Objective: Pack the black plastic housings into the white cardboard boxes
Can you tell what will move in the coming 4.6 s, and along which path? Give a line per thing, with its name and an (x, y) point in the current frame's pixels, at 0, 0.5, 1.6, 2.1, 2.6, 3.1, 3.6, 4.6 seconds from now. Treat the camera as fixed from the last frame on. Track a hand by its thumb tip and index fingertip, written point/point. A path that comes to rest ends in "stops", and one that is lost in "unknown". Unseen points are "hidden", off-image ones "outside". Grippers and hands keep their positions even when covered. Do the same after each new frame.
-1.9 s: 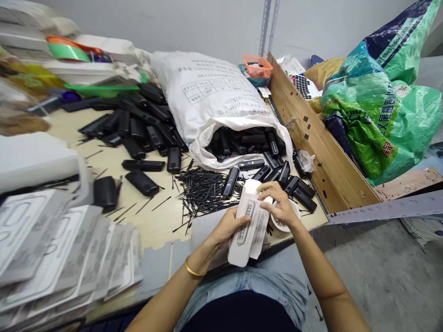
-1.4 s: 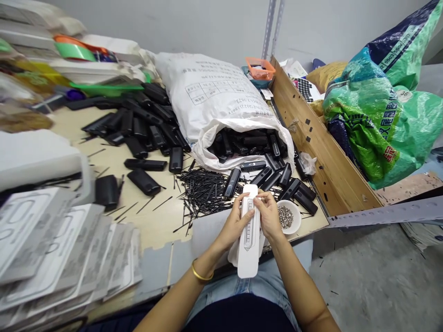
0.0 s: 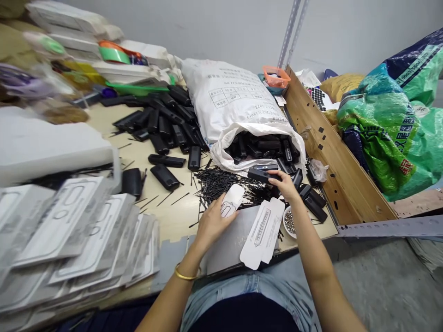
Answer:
white cardboard box: (229, 205) (231, 207) (247, 213) (157, 186) hidden hidden hidden hidden
black plastic housing: (262, 175) (233, 204) hidden hidden hidden hidden hidden hidden
black plastic housing: (275, 180) (275, 180) (275, 180) (275, 180) (275, 180) (275, 180) (277, 178) (254, 205)
left hand: (238, 210)/(229, 193) (239, 213)/(229, 193) (256, 218)/(241, 194) (185, 182)/(161, 173) (242, 211)/(242, 195) (265, 232)/(264, 217) (270, 187)/(274, 175) (250, 201)/(256, 196)
right hand: (267, 179)/(265, 173) (250, 194)/(251, 195) (253, 205)/(249, 203) (268, 205)/(263, 198) (276, 223)/(277, 218) (274, 211)/(274, 203) (292, 216)/(289, 218) (275, 213)/(272, 215)

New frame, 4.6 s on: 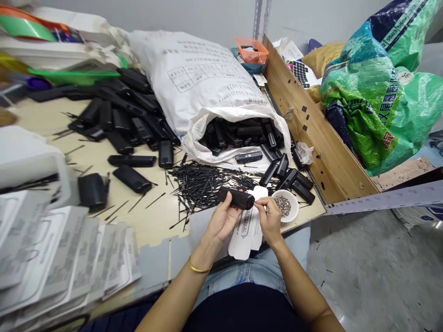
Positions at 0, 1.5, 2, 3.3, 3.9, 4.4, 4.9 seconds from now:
white cardboard box: (246, 227) (246, 227) (246, 223) (244, 233) (206, 203) (220, 211) (230, 202)
black plastic housing: (236, 197) (228, 194) (231, 183) (231, 183) (226, 180) (226, 196) (227, 199)
left hand: (231, 194)/(237, 188) (236, 199)/(233, 191) (241, 196)/(227, 174) (252, 208)/(232, 188) (215, 206)/(198, 190) (231, 209)/(227, 190) (238, 205)/(230, 183)
right hand: (258, 203)/(256, 205) (278, 196)/(275, 194) (260, 194)/(262, 194) (258, 195)/(251, 196) (234, 186)/(232, 176) (246, 177)/(247, 181) (251, 182)/(248, 184)

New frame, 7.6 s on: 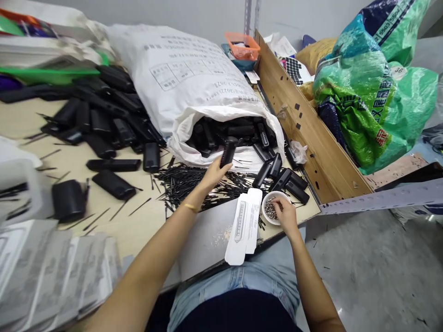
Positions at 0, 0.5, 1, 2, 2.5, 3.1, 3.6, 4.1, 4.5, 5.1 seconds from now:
white cardboard box: (243, 226) (243, 226) (243, 226) (243, 226) (238, 236) (241, 235) (235, 241) (197, 223) (208, 209) (215, 213)
black plastic housing: (228, 153) (227, 196) (228, 200) (212, 187) (217, 189) (217, 189) (217, 189) (217, 188) (240, 166) (227, 180)
left hand: (232, 166)/(231, 157) (225, 191)/(228, 185) (226, 195)/(230, 190) (220, 190)/(213, 180) (248, 219)/(260, 217) (246, 210)/(234, 191) (242, 214)/(221, 193) (216, 222)/(203, 204) (220, 211)/(207, 197) (223, 209)/(213, 187)
right hand: (276, 204)/(272, 203) (259, 205)/(259, 205) (250, 209)/(247, 208) (257, 208)/(255, 197) (258, 196)/(262, 198) (251, 197)/(249, 200) (245, 200)/(244, 202) (217, 199)/(212, 196) (245, 163)/(248, 147) (237, 171)/(240, 162)

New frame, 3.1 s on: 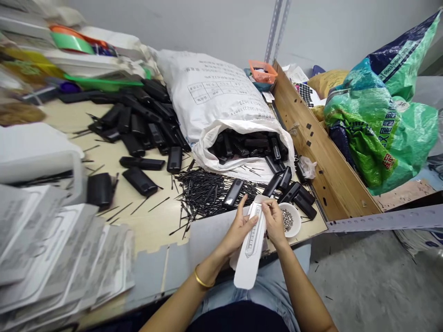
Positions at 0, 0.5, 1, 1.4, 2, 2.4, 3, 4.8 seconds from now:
white cardboard box: (252, 242) (245, 247) (212, 224) (221, 213) (229, 217) (224, 207) (239, 203) hidden
black plastic housing: (233, 193) (233, 193) (233, 193) (257, 174) (249, 186) (223, 207) (238, 202) hidden
left hand: (260, 216)/(248, 197) (256, 220)/(236, 198) (232, 225)/(221, 206) (234, 216)/(222, 200) (237, 213)/(230, 192) (235, 211)/(221, 189) (248, 208)/(234, 184) unknown
right hand: (265, 205)/(262, 207) (259, 207)/(257, 209) (231, 204)/(226, 200) (261, 172)/(265, 158) (257, 178)/(259, 170) (253, 186)/(253, 188) (252, 192)/(253, 182) (267, 205)/(264, 204)

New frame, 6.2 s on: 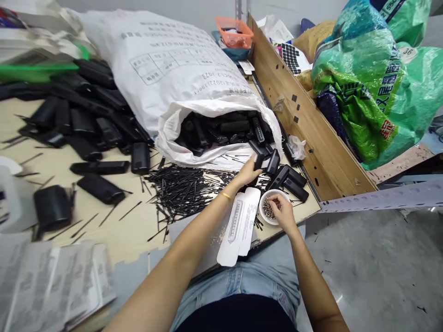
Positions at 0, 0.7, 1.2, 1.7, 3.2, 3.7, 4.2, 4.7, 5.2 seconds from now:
white cardboard box: (237, 226) (237, 226) (238, 231) (233, 224) (241, 220) (200, 200) (209, 202) (221, 201) (223, 207)
black plastic housing: (258, 164) (226, 197) (216, 212) (216, 178) (216, 178) (229, 169) (199, 204) (215, 199) hidden
left hand: (265, 170)/(259, 153) (224, 190)/(227, 185) (222, 210)/(220, 200) (237, 211)/(241, 195) (238, 223)/(230, 196) (209, 209)/(196, 197) (215, 210)/(201, 190) (226, 210)/(213, 186) (226, 216)/(221, 200)
right hand: (271, 202)/(268, 202) (250, 204)/(247, 205) (253, 207)/(253, 200) (249, 194)/(254, 196) (248, 188)/(245, 190) (239, 176)/(238, 169) (246, 179)/(245, 182) (229, 185)/(230, 186) (222, 193)/(223, 183)

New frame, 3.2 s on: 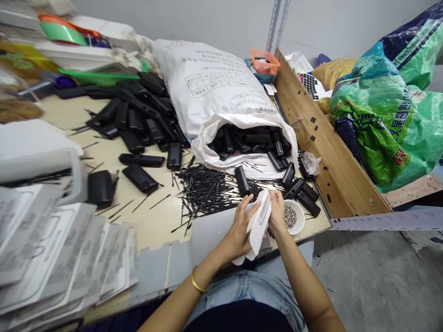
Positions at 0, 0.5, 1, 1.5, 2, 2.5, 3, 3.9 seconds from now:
white cardboard box: (258, 223) (221, 199) (230, 202) (243, 203) (245, 208) (233, 209) (127, 178) hidden
black plastic housing: (242, 181) (255, 174) (227, 201) (243, 198) hidden hidden hidden hidden
left hand: (259, 224)/(254, 199) (231, 208)/(219, 196) (237, 210)/(227, 190) (247, 211)/(240, 187) (247, 217)/(246, 201) (245, 215)/(230, 193) (148, 186)/(106, 155) (240, 148)/(227, 132)
right hand: (268, 194)/(263, 195) (261, 182)/(260, 175) (262, 186)/(261, 188) (258, 188)/(258, 188) (250, 194)/(251, 185) (241, 205)/(235, 203) (259, 195)/(254, 191) (285, 211)/(283, 213)

